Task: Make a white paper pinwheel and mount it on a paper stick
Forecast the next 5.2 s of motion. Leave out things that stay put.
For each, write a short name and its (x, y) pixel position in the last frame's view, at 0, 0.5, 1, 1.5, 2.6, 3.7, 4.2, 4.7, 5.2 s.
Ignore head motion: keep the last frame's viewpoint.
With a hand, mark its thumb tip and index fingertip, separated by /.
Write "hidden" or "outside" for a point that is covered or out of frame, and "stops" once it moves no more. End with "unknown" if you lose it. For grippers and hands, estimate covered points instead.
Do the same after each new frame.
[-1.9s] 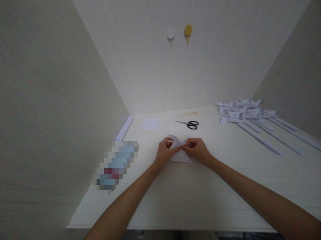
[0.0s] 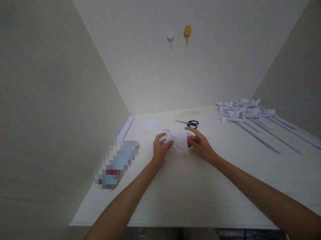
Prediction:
white paper pinwheel: (179, 140) (177, 141) (178, 140) (178, 141) (179, 148) (166, 149) (175, 140) (175, 138) (178, 141)
wooden toothpick: hidden hidden hidden hidden hidden (157, 126) (188, 140) (181, 147) (182, 143)
left hand: (174, 141)/(166, 134) (176, 142)/(168, 135) (179, 144)/(171, 136) (179, 145)/(172, 136) (173, 151)/(173, 137) (162, 151)/(166, 138) (174, 143)/(167, 137) (175, 141)/(169, 137) (178, 143)/(171, 138)
right hand: (187, 140)/(185, 129) (183, 145)/(182, 147) (182, 143)/(182, 148) (181, 143)/(183, 148) (181, 135)/(182, 137) (158, 128)/(157, 128) (189, 143)/(190, 142) (183, 147)/(181, 148) (185, 144)/(183, 146)

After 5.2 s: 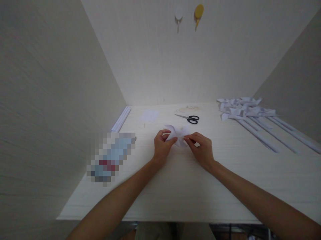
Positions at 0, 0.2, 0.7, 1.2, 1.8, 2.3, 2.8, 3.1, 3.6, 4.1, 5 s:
right hand: (186, 139)/(183, 140) (184, 139)/(185, 146) (184, 140)/(186, 147) (183, 141)/(184, 150) (182, 140)/(187, 151) stops

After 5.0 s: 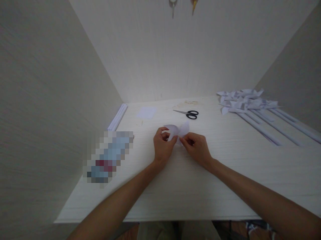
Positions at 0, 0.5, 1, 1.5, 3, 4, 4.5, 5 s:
right hand: (181, 139)/(186, 146) (183, 137)/(185, 142) (182, 139)/(180, 139) (182, 140)/(177, 139) (183, 138)/(181, 141) (182, 138)/(179, 135) stops

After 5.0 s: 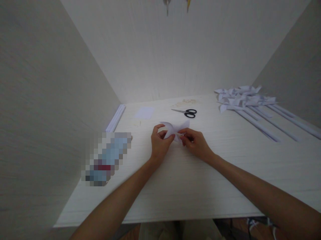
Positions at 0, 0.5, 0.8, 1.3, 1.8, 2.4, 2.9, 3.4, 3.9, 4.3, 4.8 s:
right hand: (181, 137)/(178, 135) (181, 136)/(178, 134) (181, 137)/(178, 135) (182, 137)/(178, 135) (180, 136)/(178, 135) (179, 136)/(179, 136) (180, 136)/(179, 136) (180, 137)/(181, 135) (178, 137)/(180, 140) (178, 138)/(181, 141) (181, 137)/(183, 132)

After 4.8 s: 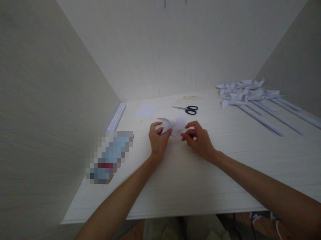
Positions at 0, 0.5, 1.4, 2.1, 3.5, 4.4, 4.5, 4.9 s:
right hand: (182, 134)/(184, 129) (181, 131)/(183, 134) stops

